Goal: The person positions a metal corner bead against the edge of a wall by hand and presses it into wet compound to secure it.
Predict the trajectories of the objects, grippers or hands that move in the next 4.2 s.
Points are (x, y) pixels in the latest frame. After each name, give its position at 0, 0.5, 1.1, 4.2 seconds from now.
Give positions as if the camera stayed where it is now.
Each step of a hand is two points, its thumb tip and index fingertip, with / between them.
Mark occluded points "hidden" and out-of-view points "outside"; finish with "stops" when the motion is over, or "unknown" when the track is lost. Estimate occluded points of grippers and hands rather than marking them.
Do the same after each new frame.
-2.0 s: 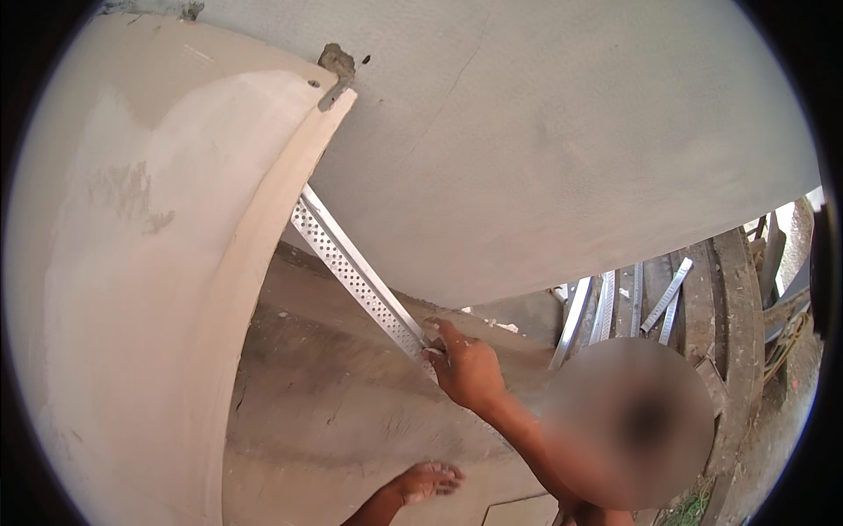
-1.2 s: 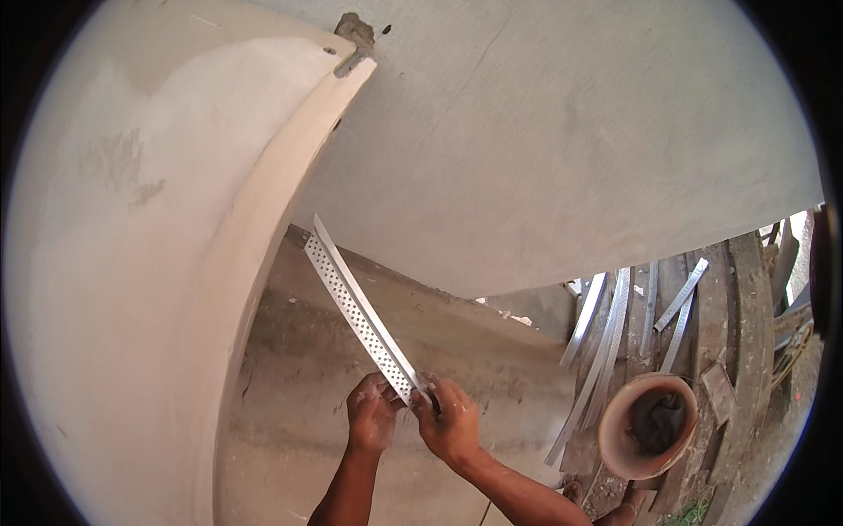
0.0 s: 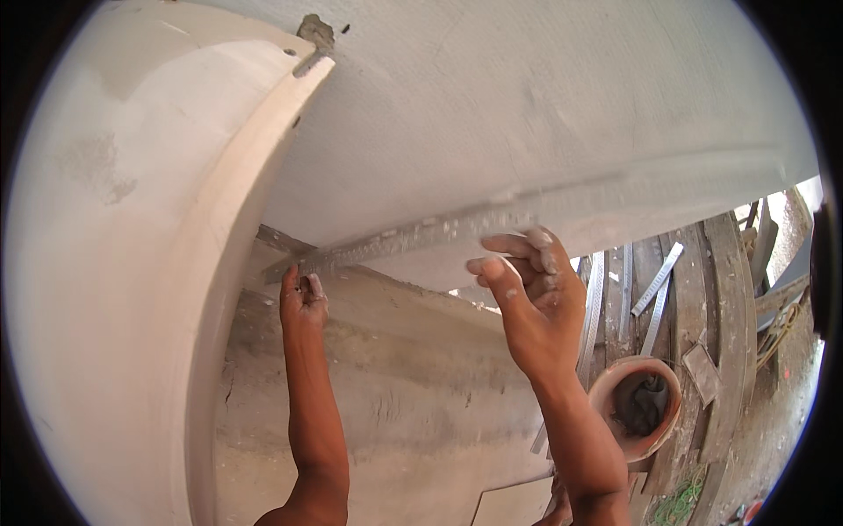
perforated metal corner bead: (468, 224) (436, 139) (325, 112) (243, 152)
left hand: (291, 264)/(296, 267) (266, 246)/(273, 246) (250, 260)/(259, 250) (233, 280)/(233, 268)
right hand: (491, 260)/(509, 228) (380, 187)/(399, 163) (304, 172)/(317, 144) unknown

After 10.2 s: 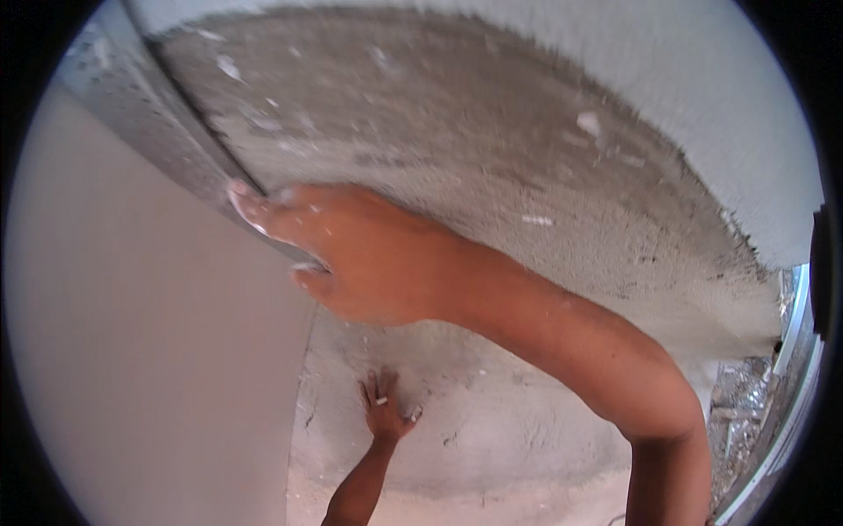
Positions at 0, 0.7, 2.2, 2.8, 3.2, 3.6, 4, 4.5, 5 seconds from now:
perforated metal corner bead: (138, 105) (176, 54) (254, 204) (263, 206) (240, 151) (231, 66) outside hidden hidden
right hand: (311, 264)/(255, 188) (240, 228)/(257, 180) (261, 228)/(266, 179) (279, 227)/(277, 191) (271, 233)/(277, 193) (269, 216)/(272, 169) (228, 235)/(246, 96) (110, 104)/outside unknown

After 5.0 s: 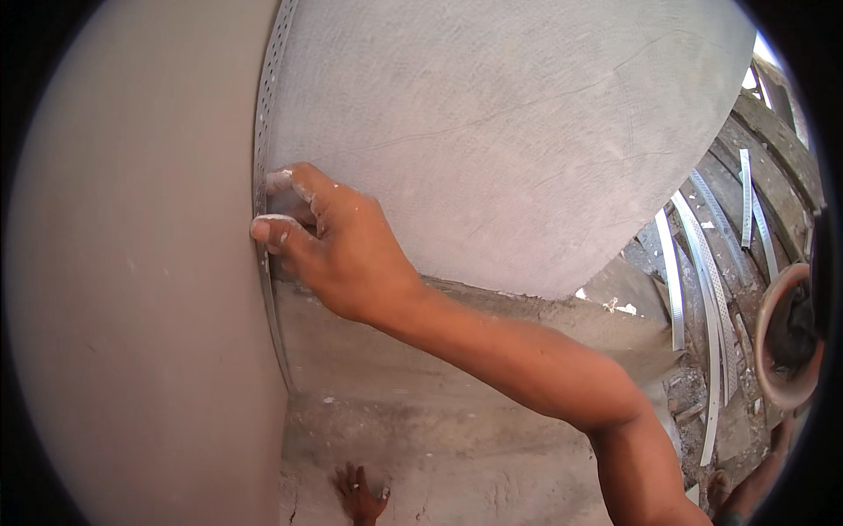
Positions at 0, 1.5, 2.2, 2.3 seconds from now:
perforated metal corner bead: (261, 158) (259, 219) (305, 291) (307, 279)
right hand: (261, 227)/(279, 190) (299, 281)/(282, 194) (366, 257)/(304, 212) (375, 252)/(312, 205)

